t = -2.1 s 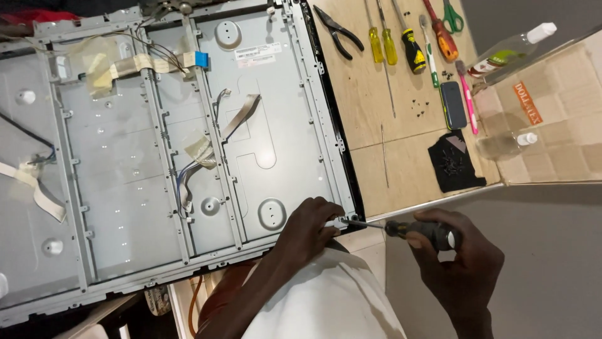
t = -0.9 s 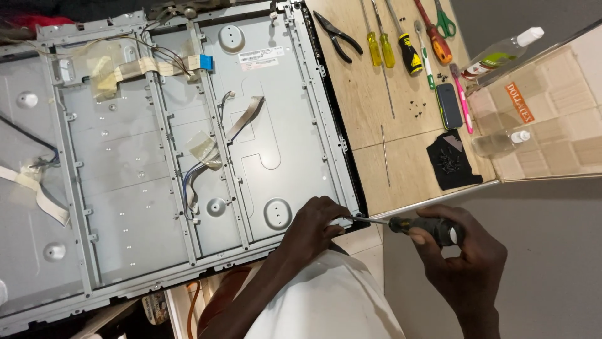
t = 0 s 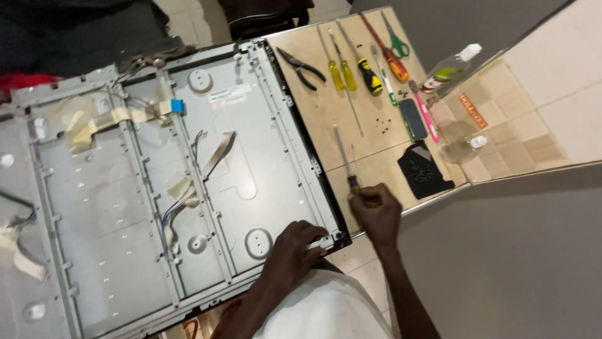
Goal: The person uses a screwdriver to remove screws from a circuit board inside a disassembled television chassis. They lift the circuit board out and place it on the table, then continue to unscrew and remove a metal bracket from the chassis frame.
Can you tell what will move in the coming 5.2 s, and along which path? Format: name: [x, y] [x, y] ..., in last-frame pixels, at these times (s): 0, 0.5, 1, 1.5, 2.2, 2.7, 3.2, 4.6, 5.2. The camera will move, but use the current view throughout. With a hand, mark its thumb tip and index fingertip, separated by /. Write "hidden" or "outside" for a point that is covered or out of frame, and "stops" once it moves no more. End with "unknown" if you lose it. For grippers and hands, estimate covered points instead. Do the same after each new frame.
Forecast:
small clear bottle with white cap: [462, 150] [462, 150] [462, 150] [462, 150] [462, 150] [462, 150] [468, 146] [488, 181] [471, 161]
black cloth holding screws: [422, 171] [422, 171] [422, 171] [422, 171] [422, 171] [422, 171] [430, 170] [449, 163] [449, 163]
left hand: [324, 250]/[326, 236] [325, 247]/[329, 237] [330, 247]/[332, 234] [332, 246]/[333, 233] [332, 247]/[333, 234] [335, 237]/[336, 228] [446, 185]/[433, 148] [437, 131]/[412, 104] [438, 132]/[430, 100]
right hand: [351, 196]/[361, 196] [374, 171]/[383, 161] [384, 129]/[387, 118] [381, 118]/[375, 117] [388, 125]/[377, 122] [463, 158]/[478, 152] [475, 148]/[498, 139] [504, 181]/[529, 178] [484, 162]/[506, 154]

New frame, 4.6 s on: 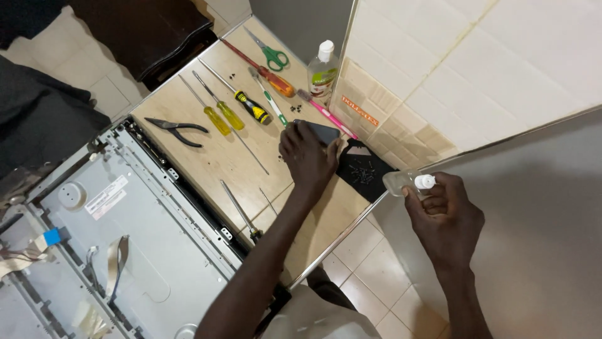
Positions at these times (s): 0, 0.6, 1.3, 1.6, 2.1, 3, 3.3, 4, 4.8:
small clear bottle with white cap: [406, 184] [383, 166] [305, 72] [276, 43] [296, 74] [306, 82] [307, 81] [307, 87] [311, 77]
dark mobile phone: [320, 134] [327, 130] [296, 137] stops
left hand: [341, 144]/[305, 125] [341, 147]/[318, 116] [282, 268]/[266, 231] [214, 312]/[199, 278] [193, 338]/[173, 305] outside/[168, 311] [193, 337]/[170, 308] [191, 336]/[170, 307] outside/[161, 314]
right hand: [411, 191]/[433, 181] [386, 174]/[402, 160] [300, 83]/[315, 59] [290, 43]/[276, 26] [313, 61]/[297, 65] [304, 75]/[304, 74] [304, 77]/[305, 71] [306, 80]/[307, 74] [280, 165]/[279, 155]

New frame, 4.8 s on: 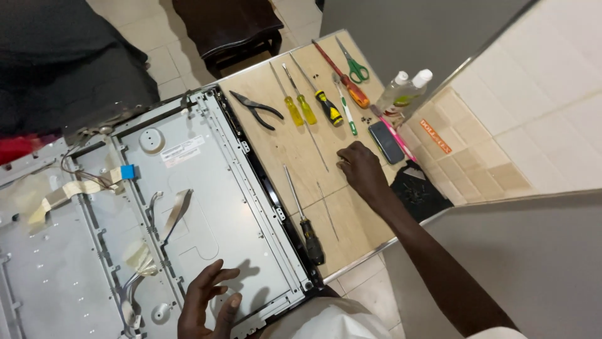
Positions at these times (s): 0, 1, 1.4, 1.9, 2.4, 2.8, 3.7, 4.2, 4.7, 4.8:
bunch of small black screws: [340, 157] [363, 149] stops
left hand: [235, 295]/[220, 265] [228, 304]/[212, 272] [228, 306]/[212, 273] [229, 308]/[212, 275] [227, 308]/[209, 275] [226, 309]/[208, 276] [226, 309]/[208, 276] [219, 307]/[204, 277] [186, 329]/[166, 301] [182, 332]/[163, 303]
right hand: [338, 163]/[338, 155] [368, 152]/[360, 150] [365, 148]/[359, 147] [362, 144]/[361, 148] [365, 149]/[362, 147] [361, 148]/[359, 146] [365, 149]/[360, 145] [346, 199]/[345, 194] [304, 246]/[310, 236] [306, 246]/[313, 237]

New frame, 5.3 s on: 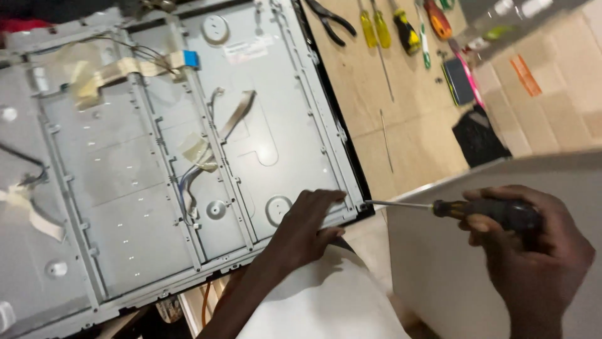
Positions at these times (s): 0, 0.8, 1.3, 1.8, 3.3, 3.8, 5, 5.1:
black-handled screwdriver: [456, 209] [420, 223] [420, 222] [410, 226] [385, 227] [395, 222] [379, 225] [395, 224]
left hand: [340, 231]/[344, 198] [329, 222]/[352, 200] [331, 222]/[354, 200] [332, 222]/[355, 201] [369, 219]/[379, 227] [397, 237]/[393, 231] [379, 221]/[377, 211] [378, 225]/[377, 211]
right hand: [470, 210]/[492, 190] [420, 226]/[444, 213] [421, 225]/[445, 211] [409, 239]/[426, 214] [407, 245]/[382, 244] [378, 236]/[404, 218] [419, 246]/[380, 240] [406, 245]/[396, 204]

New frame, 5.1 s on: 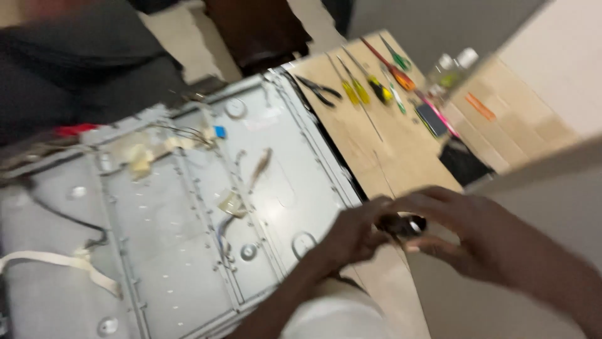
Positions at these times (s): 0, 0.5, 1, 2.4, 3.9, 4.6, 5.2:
black-handled screwdriver: [400, 226] [406, 218] [406, 214] [410, 224] [396, 228] [400, 233] [402, 231]
left hand: [389, 237]/[385, 225] [387, 231]/[399, 215] [381, 238]/[397, 216] [372, 238]/[377, 236] [329, 235]/[334, 224] [403, 258]/[383, 226] [379, 234]/[385, 223]
right hand: [413, 243]/[398, 212] [422, 224]/[423, 205] [443, 223]/[414, 198] [406, 238]/[416, 217] [406, 239]/[403, 212] [403, 246]/[409, 224] [400, 242]/[390, 217]

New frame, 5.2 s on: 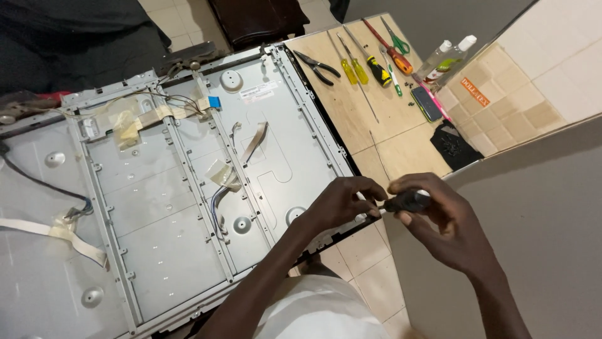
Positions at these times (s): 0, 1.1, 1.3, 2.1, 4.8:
black-handled screwdriver: [404, 202] [442, 203] [448, 207] [479, 194] hidden
left hand: [377, 208]/[383, 198] [359, 213]/[356, 213] [359, 213]/[357, 214] [337, 198]/[343, 197] [358, 47]/[360, 45]
right hand: [402, 212]/[393, 188] [458, 209]/[452, 191] [465, 213]/[459, 197] [510, 202]/[507, 179] unknown

